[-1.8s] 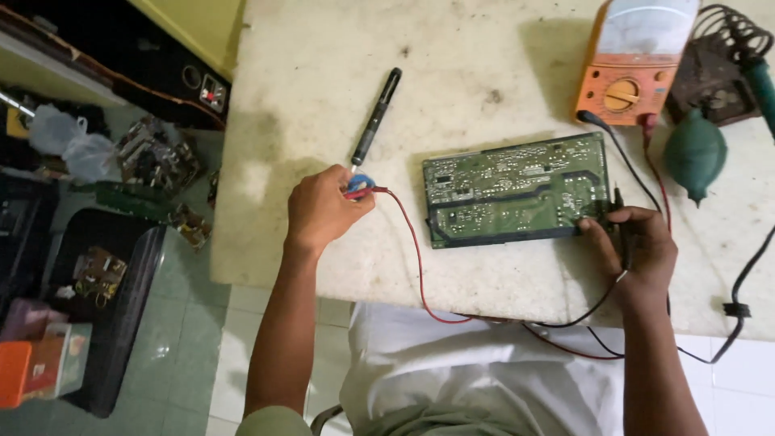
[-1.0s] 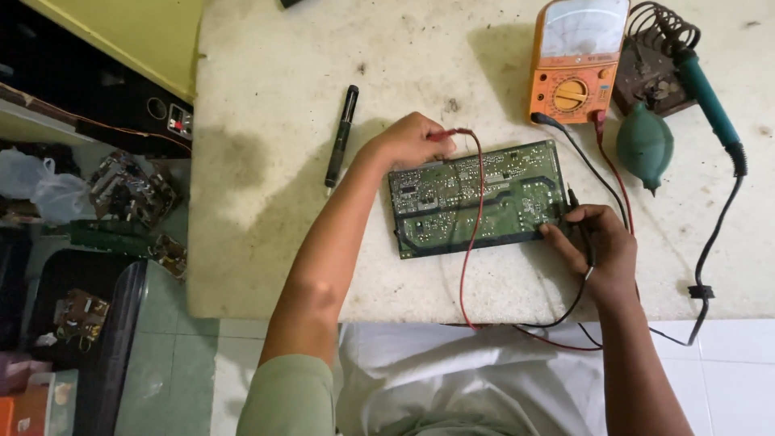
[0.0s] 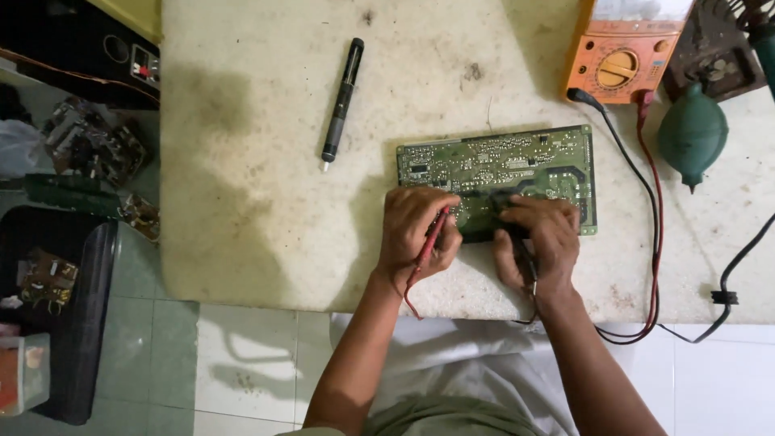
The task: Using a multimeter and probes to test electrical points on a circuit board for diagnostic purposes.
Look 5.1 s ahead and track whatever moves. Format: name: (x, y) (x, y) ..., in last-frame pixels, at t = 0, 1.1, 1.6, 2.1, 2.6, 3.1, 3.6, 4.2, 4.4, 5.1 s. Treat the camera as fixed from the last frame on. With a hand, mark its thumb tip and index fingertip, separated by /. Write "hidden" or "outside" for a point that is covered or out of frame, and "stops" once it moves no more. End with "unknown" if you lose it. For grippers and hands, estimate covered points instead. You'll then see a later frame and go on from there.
red multimeter probe: (432, 239) (383, 237) (381, 237) (382, 234) (384, 232) (382, 234) (378, 235) (381, 229) (385, 237) (429, 252)
black multimeter probe: (517, 240) (611, 211) (613, 213) (613, 214) (613, 213) (611, 214) (607, 221) (616, 219) (599, 223) (545, 250)
left hand: (455, 218)/(459, 202) (395, 192)/(403, 181) (395, 195)/(402, 183) (401, 192)/(405, 182) (403, 191)/(409, 181) (401, 192)/(407, 181) (397, 193)/(403, 183) (400, 192)/(401, 184) (405, 191)/(404, 180) (464, 236)/(454, 212)
right hand: (499, 232)/(503, 218) (585, 202)/(601, 201) (585, 200)/(602, 200) (580, 199)/(599, 199) (580, 199)/(600, 196) (580, 200)/(599, 197) (583, 200)/(601, 195) (588, 198)/(605, 191) (582, 197)/(597, 190) (520, 237)/(531, 238)

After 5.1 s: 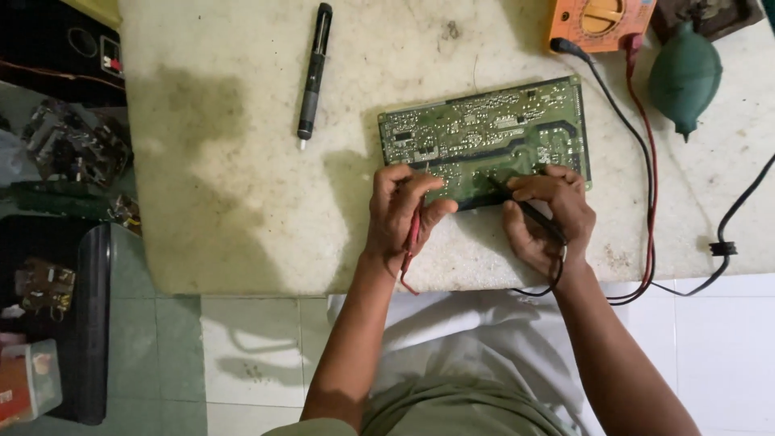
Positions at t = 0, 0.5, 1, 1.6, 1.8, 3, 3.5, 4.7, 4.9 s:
red multimeter probe: (414, 225) (437, 218) (443, 211) (443, 207) (443, 205) (450, 202) (452, 203) (477, 194) (475, 198)
black multimeter probe: (533, 213) (529, 213) (526, 214) (528, 215) (534, 217) (539, 213) (540, 217) (551, 204) (550, 202)
left hand: (449, 206)/(437, 182) (474, 201)/(452, 196) (470, 204)/(459, 200) (472, 206)/(462, 194) (468, 204)/(462, 192) (472, 203)/(474, 186) (470, 203)/(475, 188) (503, 190)/(507, 164) (503, 193)/(507, 168)
right hand: (506, 202)/(518, 202) (503, 203)/(513, 206) (505, 204)/(511, 207) (504, 206)/(512, 206) (506, 208)/(514, 207) (519, 201)/(525, 202) (521, 204)/(526, 204) (535, 187)/(541, 187) (536, 188)/(540, 190)

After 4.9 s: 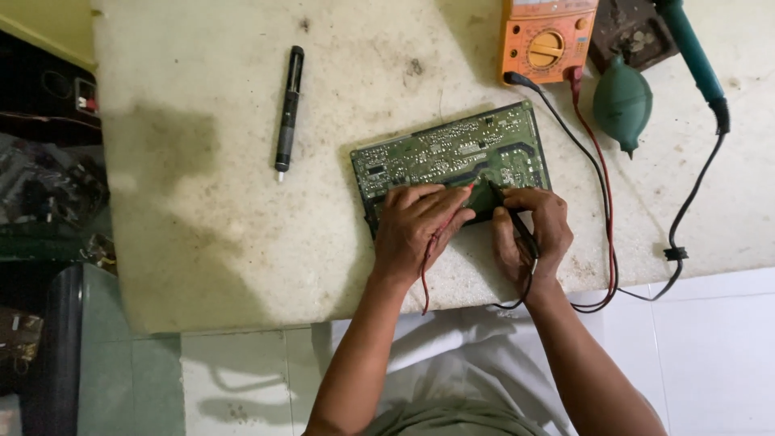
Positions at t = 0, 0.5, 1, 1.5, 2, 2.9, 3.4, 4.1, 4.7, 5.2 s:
red multimeter probe: (446, 218) (440, 210) (439, 213) (437, 217) (437, 214) (432, 217) (423, 218) (418, 221) stops
black multimeter probe: (515, 218) (502, 200) stops
left hand: (471, 212)/(473, 189) (462, 201)/(453, 177) (464, 198)/(457, 172) (461, 200)/(454, 183) (458, 199)/(453, 182) (450, 197)/(448, 184) (442, 197)/(439, 184) (436, 197)/(435, 185) stops
right hand: (500, 206)/(505, 208) (490, 195)/(494, 188) (487, 197)/(489, 189) stops

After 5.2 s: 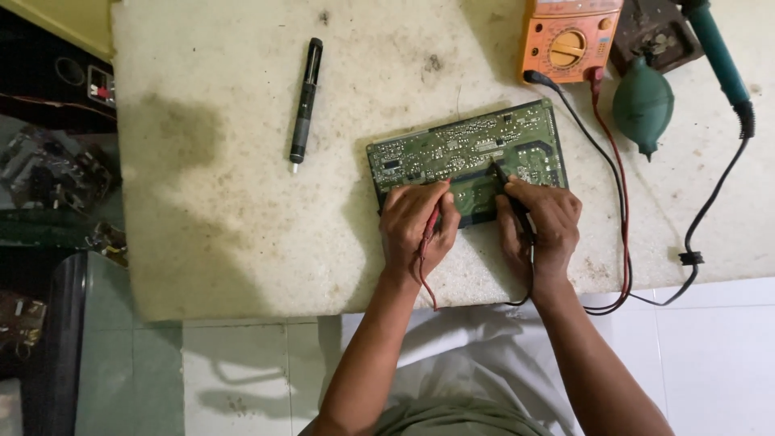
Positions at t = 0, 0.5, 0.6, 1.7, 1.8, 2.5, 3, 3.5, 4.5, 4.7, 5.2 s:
red multimeter probe: (434, 217) (435, 216) (435, 216) (374, 238) (378, 239) (391, 241) stops
black multimeter probe: (515, 200) (516, 200) (516, 200) (591, 231) (587, 229) (593, 234) (591, 232) stops
left hand: (450, 194)/(450, 185) (450, 193)/(449, 186) (450, 193)/(450, 186) (389, 219)/(385, 211) (395, 217)/(392, 211) (409, 223)/(408, 216) stops
right hand: (503, 198)/(505, 190) (504, 197)/(504, 190) (505, 196)/(504, 190) (569, 205)/(568, 197) (564, 209)/(569, 198) (561, 212)/(570, 203) (563, 213)/(571, 201) (554, 206)/(565, 207) (552, 207)/(562, 209) (551, 207)/(560, 208) (561, 212)/(567, 205)

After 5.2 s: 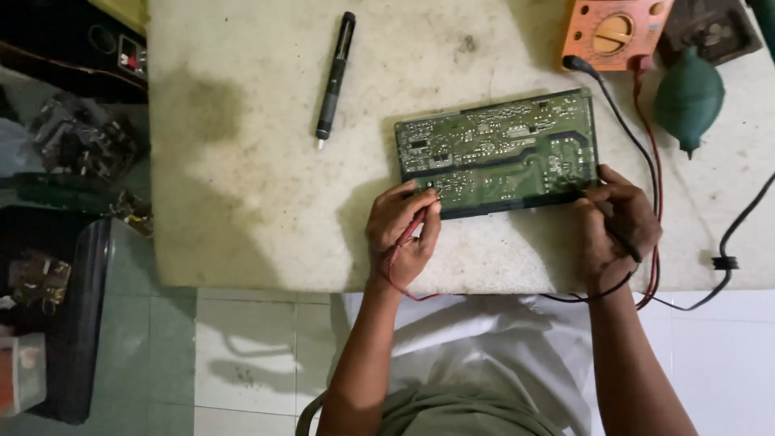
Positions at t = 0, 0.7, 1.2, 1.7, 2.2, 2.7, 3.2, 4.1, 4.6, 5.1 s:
red multimeter probe: (414, 223) (414, 223) (413, 223) (414, 224) (377, 231) (343, 207) (352, 214) (341, 199) (344, 204) (362, 192)
black multimeter probe: (614, 228) (613, 227) (611, 227) (608, 225) (608, 209) (656, 169) (645, 168) stops
left hand: (434, 203)/(434, 196) (436, 207)/(437, 201) (439, 206)/(437, 203) (440, 206)/(438, 203) (392, 184)/(391, 179) (368, 166)/(362, 159) (370, 173)/(371, 176) (363, 176)/(355, 173) (361, 180)/(354, 171) (381, 165)/(379, 161)
right hand: (587, 206)/(594, 199) (586, 204)/(593, 193) (583, 200)/(591, 202) (579, 199)/(591, 199) (577, 178)/(601, 156) (639, 156)/(674, 162) (622, 154)/(618, 163) (631, 155)/(637, 153) stops

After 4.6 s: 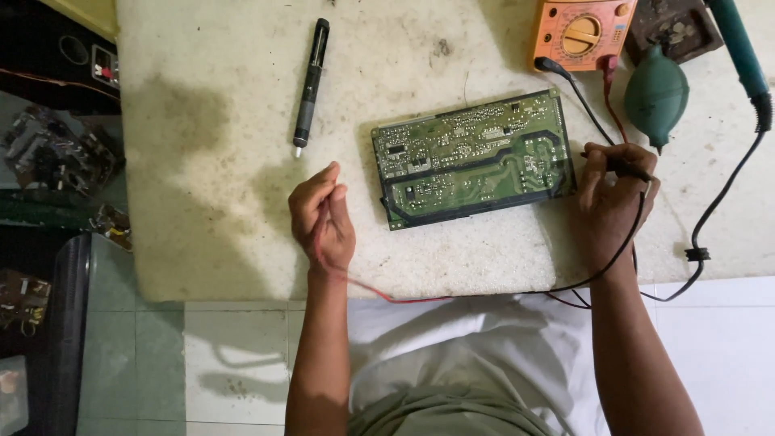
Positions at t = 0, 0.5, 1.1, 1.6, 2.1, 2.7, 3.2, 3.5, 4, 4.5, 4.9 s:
red multimeter probe: (322, 214) (341, 200) (340, 205) (343, 205) (341, 206) (349, 219) (499, 188) (498, 187) (505, 186) (503, 185) (506, 180)
black multimeter probe: (620, 166) (617, 166) (615, 166) (614, 168) (614, 167) (642, 185) (609, 190) stops
left hand: (338, 190)/(330, 181) (358, 173)/(357, 169) (358, 176)/(355, 170) (361, 177)/(356, 169) (359, 177)/(357, 169) (362, 183)/(363, 168) (547, 174)/(549, 144) (523, 179)/(532, 162) (520, 184)/(531, 172) (520, 179)/(528, 168) (527, 174)/(533, 163)
right hand: (603, 154)/(608, 151) (602, 156)/(607, 151) (597, 152)/(600, 150) (600, 155)/(603, 152) (601, 153)/(604, 151) (631, 167)/(632, 165) (568, 179)/(585, 174) stops

